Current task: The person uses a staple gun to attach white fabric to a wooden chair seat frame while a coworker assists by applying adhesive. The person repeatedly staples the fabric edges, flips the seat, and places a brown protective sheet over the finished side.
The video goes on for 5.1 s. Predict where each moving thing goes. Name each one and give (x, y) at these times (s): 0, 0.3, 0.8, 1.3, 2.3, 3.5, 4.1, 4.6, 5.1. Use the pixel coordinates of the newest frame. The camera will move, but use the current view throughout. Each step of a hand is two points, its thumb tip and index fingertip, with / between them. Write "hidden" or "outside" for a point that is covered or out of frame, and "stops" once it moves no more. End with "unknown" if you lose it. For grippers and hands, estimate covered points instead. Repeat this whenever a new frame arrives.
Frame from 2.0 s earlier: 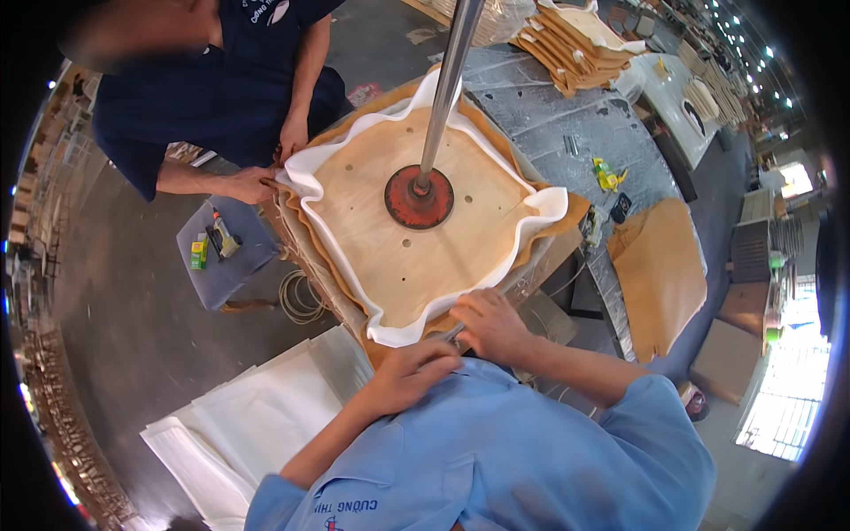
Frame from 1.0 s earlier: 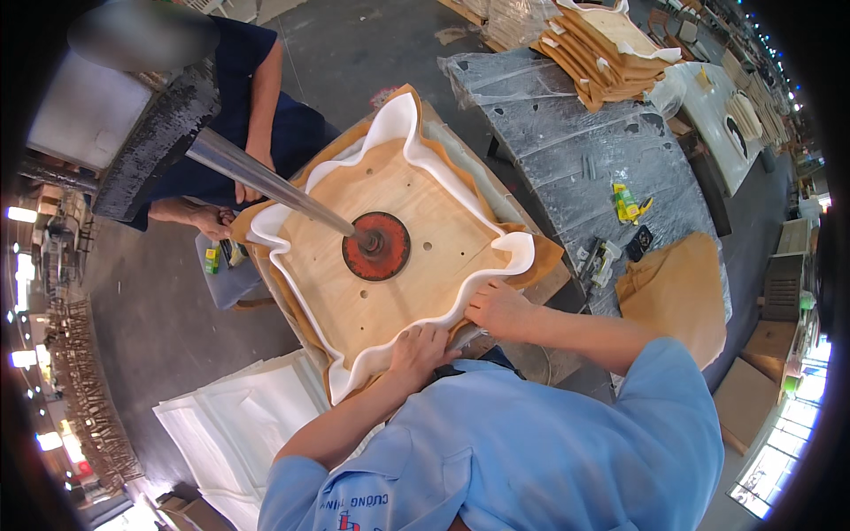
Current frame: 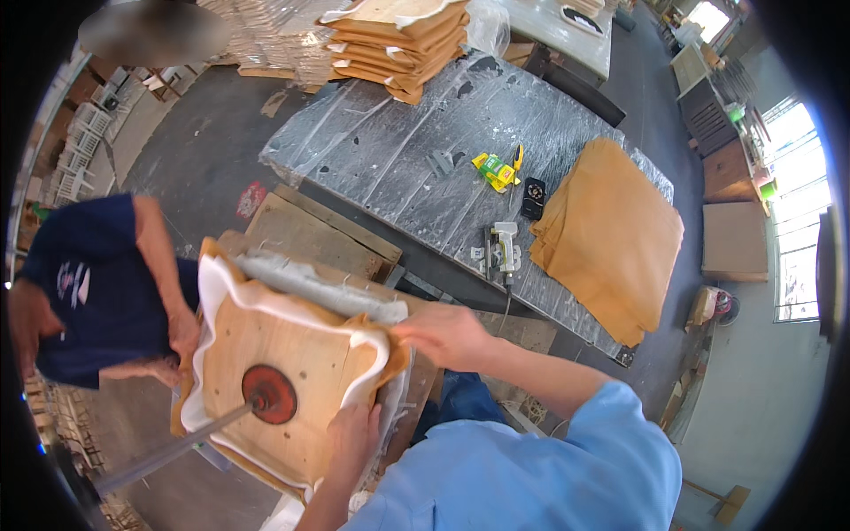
grey pneumatic staple gun: (502, 248) (502, 246) (514, 255) (482, 382) (390, 381) (375, 360) (384, 391) (359, 448) (358, 442)
left hand: (377, 409)/(369, 418) (369, 429)/(364, 427) (374, 434)/(363, 422) (390, 411)/(372, 403) (367, 385)/(364, 381) (367, 462)/(357, 461) (341, 449)/(340, 452) stops
right hand: (411, 340)/(404, 334) (501, 254)/(514, 248) (503, 259)/(517, 245) (467, 394)/(464, 377) (382, 403)/(391, 395) (370, 386)/(384, 375) (375, 415)/(383, 401) (353, 464)/(363, 463) (351, 462)/(355, 443)

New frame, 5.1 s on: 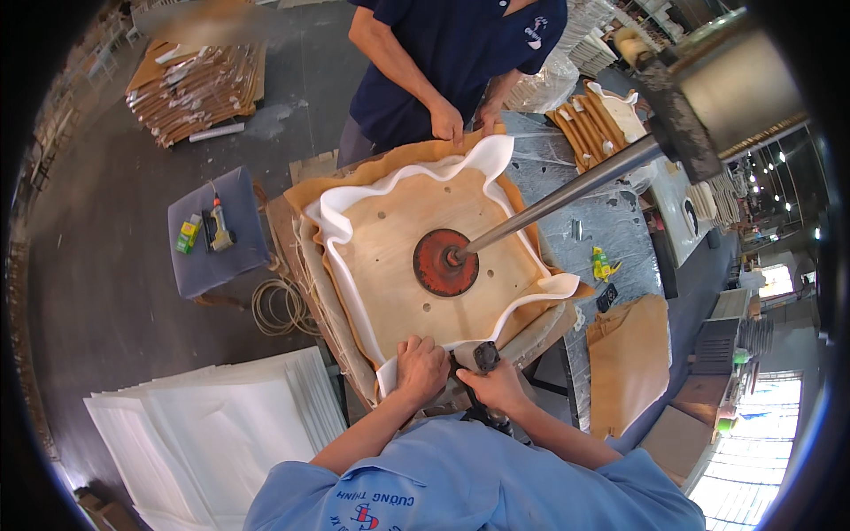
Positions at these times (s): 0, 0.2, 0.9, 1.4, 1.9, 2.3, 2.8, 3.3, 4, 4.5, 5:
grey pneumatic staple gun: (477, 360) (475, 357) (539, 347) (535, 343) (542, 337) (540, 319) (531, 314) (530, 322) (534, 327) (531, 323) (524, 323)
left hand: (447, 358)/(440, 359) (447, 356)/(441, 358) (448, 368)/(442, 361) (502, 334)/(490, 323) (510, 330)/(491, 323) (507, 322)/(500, 320) (506, 330)/(496, 328) (504, 328)/(497, 328) (497, 343)/(486, 333) (501, 333)/(490, 333) (500, 329)/(489, 331)
right hand: (458, 375)/(467, 360) (457, 372)/(466, 359) (522, 347)/(526, 350) (520, 350)/(521, 349) (529, 345)/(529, 344) (528, 333)/(530, 329) (522, 327)/(526, 320) (520, 337)/(521, 327) (522, 342)/(526, 339) (521, 340)/(525, 340) (513, 338)/(517, 329)

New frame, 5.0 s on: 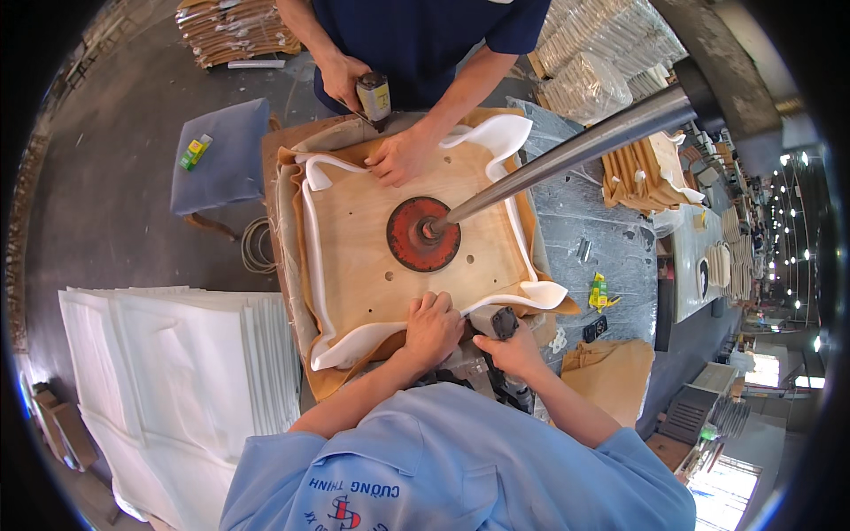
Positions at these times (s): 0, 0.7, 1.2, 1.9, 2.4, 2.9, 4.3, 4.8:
grey pneumatic staple gun: (493, 325) (487, 329) (488, 338) (479, 322) (486, 332) (480, 352) (467, 346) (469, 350)
left hand: (466, 324)/(455, 322) (458, 327)/(449, 325) (454, 333)/(445, 329) (436, 345)/(433, 334) (440, 340)/(430, 326) (448, 343)/(438, 332) (436, 342)/(432, 335) (434, 338)/(429, 331)
right hand: (476, 338)/(484, 330) (470, 342)/(477, 339) (470, 352)/(475, 349) (456, 339)/(469, 332) (462, 340)/(472, 343) (460, 360)/(466, 353) (448, 355)/(461, 354) (449, 361)/(459, 362)

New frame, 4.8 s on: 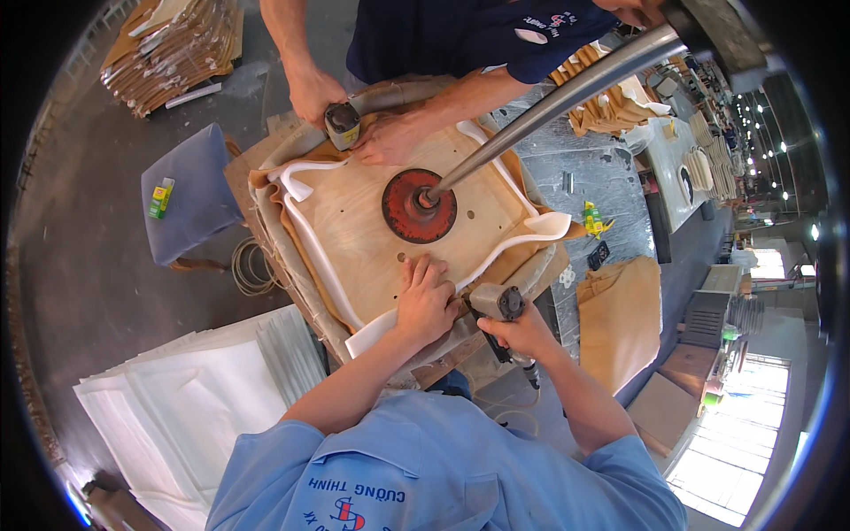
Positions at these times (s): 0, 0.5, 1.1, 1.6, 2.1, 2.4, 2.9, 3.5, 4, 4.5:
grey pneumatic staple gun: (495, 305) (491, 299) (484, 306) (483, 315) (481, 308) (476, 316) (497, 351) (487, 393) (494, 351) (487, 329)
left hand: (457, 304)/(450, 298) (451, 306)/(447, 301) (448, 301)/(447, 297) (445, 302)/(444, 299) (445, 310)/(438, 268) (443, 314)/(434, 263) (430, 363)/(433, 324) (443, 355)/(462, 321) (443, 344)/(451, 313) (444, 347)/(448, 319)
right hand: (480, 322)/(488, 321) (475, 315)/(484, 313) (468, 321)/(477, 311) (467, 331)/(477, 331) (464, 324)/(475, 315) (457, 331)/(462, 320) (478, 364)/(490, 332) (468, 403)/(488, 373) (477, 364)/(490, 331) (468, 337)/(486, 301)

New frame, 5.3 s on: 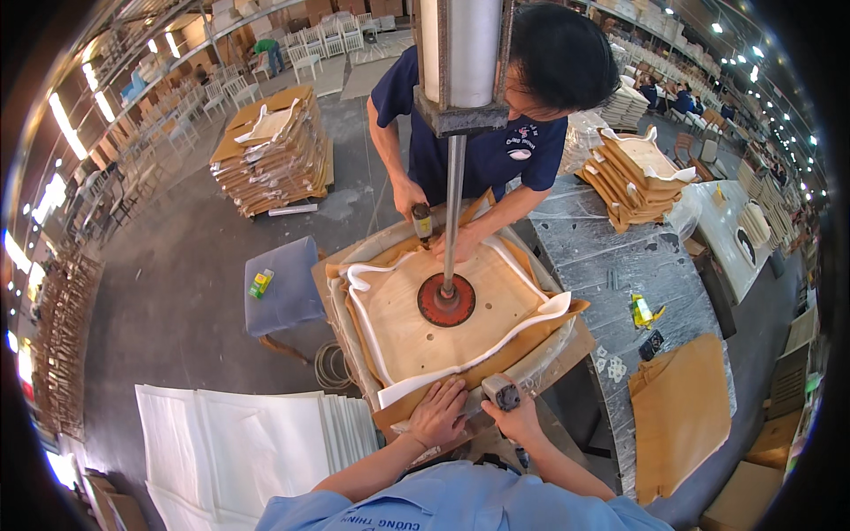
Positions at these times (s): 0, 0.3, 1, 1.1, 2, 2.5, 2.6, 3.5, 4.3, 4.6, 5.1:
grey pneumatic staple gun: (501, 394) (500, 392) (501, 390) (503, 391) (503, 386) (560, 373) (548, 395) (544, 389) (543, 363) (541, 360) (539, 355)
padded swivel press base: (341, 339) (341, 339) (341, 339) (341, 339) (360, 362) (415, 405) (424, 405) (351, 325) stops
left hand: (464, 417)/(467, 390) (465, 416)/(467, 389) (468, 414)/(472, 392) (426, 387)/(424, 368) (357, 357)/(364, 332) (413, 405)/(411, 387) (426, 413)/(427, 397) (508, 384)/(506, 376) (517, 365)/(513, 368) (519, 369)/(514, 370) (513, 374)/(507, 370)
right hand: (480, 405)/(496, 378) (481, 404)/(496, 378) (482, 403)/(496, 377) (481, 403)/(496, 377) (485, 393)/(502, 372) (537, 377)/(547, 366) (526, 398)/(531, 387) (529, 398)/(540, 372) (529, 375)/(536, 377) (527, 369)/(535, 371) (523, 364)/(534, 367)

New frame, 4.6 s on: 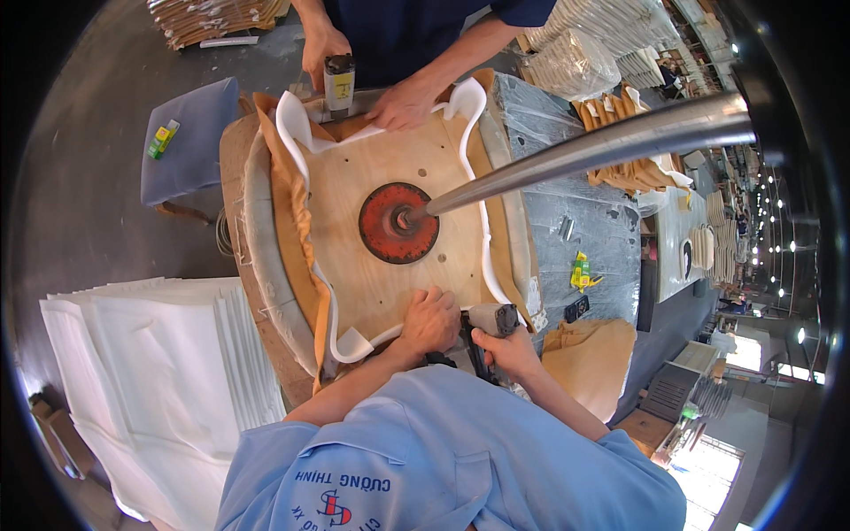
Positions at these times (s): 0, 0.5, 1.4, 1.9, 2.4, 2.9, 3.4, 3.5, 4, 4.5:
grey pneumatic staple gun: (489, 324) (488, 317) (488, 319) (419, 353) (414, 344) (484, 356) (485, 329) (482, 324) stops
left hand: (458, 319)/(452, 319) (450, 325)/(443, 317) (384, 345)/(377, 340) (386, 335)/(379, 334) (385, 338)/(381, 336) (446, 332)/(442, 313) (453, 318)/(451, 309) (453, 319)/(452, 311) (449, 318)/(441, 314) (444, 322)/(436, 317)
right hand: (472, 331)/(477, 332) (467, 323)/(478, 327) (463, 326)/(474, 326) (396, 364)/(404, 368) (389, 351)/(401, 348) (462, 357)/(467, 351) (466, 337)/(470, 334) (465, 333)/(469, 332) (463, 332)/(470, 331) (455, 333)/(462, 329)

